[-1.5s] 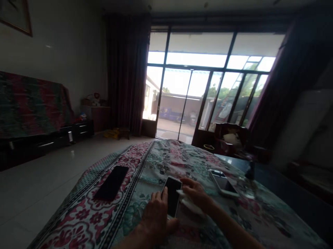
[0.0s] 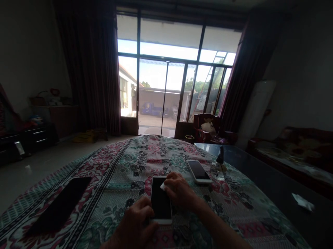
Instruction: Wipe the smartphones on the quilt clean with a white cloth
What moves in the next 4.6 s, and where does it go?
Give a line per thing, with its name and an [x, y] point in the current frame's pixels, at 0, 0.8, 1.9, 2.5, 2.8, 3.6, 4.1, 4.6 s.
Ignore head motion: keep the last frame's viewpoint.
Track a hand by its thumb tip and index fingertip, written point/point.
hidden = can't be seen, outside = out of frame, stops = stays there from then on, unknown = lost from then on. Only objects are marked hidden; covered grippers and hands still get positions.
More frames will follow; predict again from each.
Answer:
white smartphone: [161, 199] [162, 188] stops
white cloth: [164, 185] [166, 177] [164, 185] [158, 171] [157, 180] [155, 187] [157, 184] [154, 172]
left hand: [154, 221]/[154, 223] [155, 206]/[155, 215] stops
right hand: [166, 187]/[164, 188] [167, 177]/[166, 175] [165, 184]/[164, 189] [159, 172]/[160, 177] [160, 181]/[158, 185] [159, 188]/[156, 192] [161, 186]/[159, 190] [157, 173]/[152, 175]

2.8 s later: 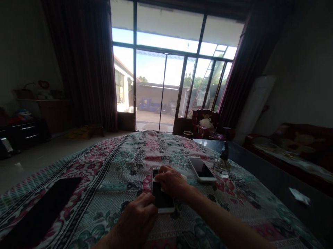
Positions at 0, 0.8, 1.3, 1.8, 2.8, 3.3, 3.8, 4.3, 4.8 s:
white cloth: [157, 180] [155, 188] [157, 184] [153, 170] [167, 198] [170, 198] [153, 184] [154, 185] [155, 182]
left hand: [157, 210]/[157, 220] [154, 211]/[157, 221] [155, 211]/[157, 221] [155, 211]/[158, 220] [151, 204]/[155, 211] [163, 196]/[159, 181] [143, 187]/[155, 186] [145, 188]/[155, 187] [152, 184]/[156, 186]
right hand: [160, 181]/[157, 185] [159, 189]/[156, 194] [161, 187]/[159, 191] [156, 172]/[151, 174] [167, 172]/[161, 176] [177, 178]/[170, 174] [171, 186]/[169, 171] [151, 208]/[164, 173] [173, 205]/[168, 192]

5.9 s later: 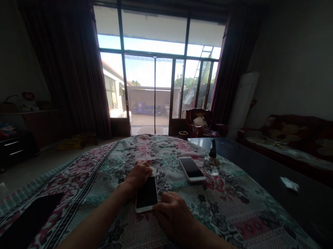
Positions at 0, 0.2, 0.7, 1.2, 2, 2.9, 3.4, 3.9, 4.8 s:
white cloth: [152, 172] [155, 181] [151, 174] [145, 189] [143, 171] [147, 172] [150, 191] [152, 173] [145, 199]
left hand: [150, 171]/[150, 179] [152, 179]/[151, 189] [149, 173]/[147, 181] [144, 188]/[142, 198] [143, 172]/[142, 181] [145, 172]/[144, 179] [149, 194]/[148, 200] [151, 172]/[149, 180] [143, 200]/[141, 207]
right hand: [158, 210]/[158, 219] [158, 212]/[156, 219] [157, 211]/[156, 218] [157, 212]/[158, 219] [157, 211]/[155, 218] [157, 209]/[157, 202] [157, 209]/[158, 203] [157, 207]/[157, 202] [154, 209]/[157, 198]

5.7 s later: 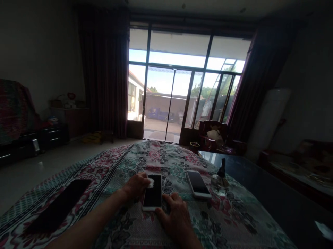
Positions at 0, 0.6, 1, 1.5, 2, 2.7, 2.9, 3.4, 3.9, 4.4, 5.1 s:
white cloth: [150, 183] [151, 177] [152, 191] [155, 173] [158, 183] [162, 176] [162, 179] [162, 186] [159, 175] [158, 189] [155, 174]
left hand: [150, 183]/[148, 189] [149, 176]/[149, 181] [149, 188]/[146, 194] [153, 174]/[155, 177] [154, 183]/[153, 188] [160, 176]/[161, 180] [158, 180]/[160, 185] [158, 188]/[161, 192] [156, 175]/[159, 178] [157, 194]/[158, 194] [153, 173]/[153, 179]
right hand: [159, 208]/[161, 198] [158, 208]/[160, 195] [158, 209]/[159, 196] [157, 208]/[160, 197] [158, 208]/[160, 200] [159, 207]/[163, 200] [159, 208]/[164, 202] [160, 207]/[166, 207] [158, 205]/[161, 203] [159, 207]/[160, 201] [160, 206]/[159, 201]

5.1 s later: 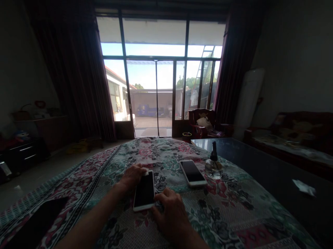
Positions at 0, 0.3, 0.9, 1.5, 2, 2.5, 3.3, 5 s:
white cloth: [146, 172] [144, 175] [141, 179] [143, 176] [151, 173] [150, 173] [143, 172] [151, 176]
left hand: [144, 172]/[145, 178] [141, 178]/[144, 181] [138, 179]/[139, 184] [143, 177]/[143, 184] [150, 177]/[150, 184] [149, 178]/[150, 183] [142, 175]/[145, 180] [148, 179]/[151, 181]
right hand: [154, 207]/[152, 201] [154, 207]/[153, 201] [154, 207]/[153, 202] [154, 207]/[153, 201] [154, 207]/[152, 201] [154, 206]/[153, 200] [145, 209]/[152, 191] [145, 205]/[148, 194]

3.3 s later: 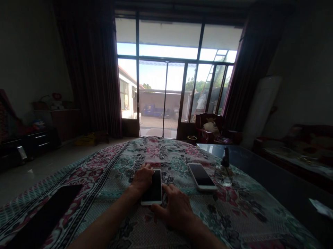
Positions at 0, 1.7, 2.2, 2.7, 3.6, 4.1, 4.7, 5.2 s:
white cloth: [152, 170] [159, 175] hidden hidden [148, 192] [149, 189] [154, 201] [147, 200]
left hand: [151, 173]/[152, 178] [156, 178]/[158, 180] [155, 181]/[156, 185] [155, 184]/[156, 191] [150, 192]/[148, 198] [148, 189]/[147, 197] [152, 199]/[155, 205] [141, 199]/[146, 202]
right hand: [154, 206]/[160, 189] [154, 203]/[157, 192] [154, 203]/[157, 192] [153, 204]/[157, 193] [156, 203]/[161, 189] [160, 203]/[160, 188] [160, 202]/[161, 189] [156, 204]/[160, 188]

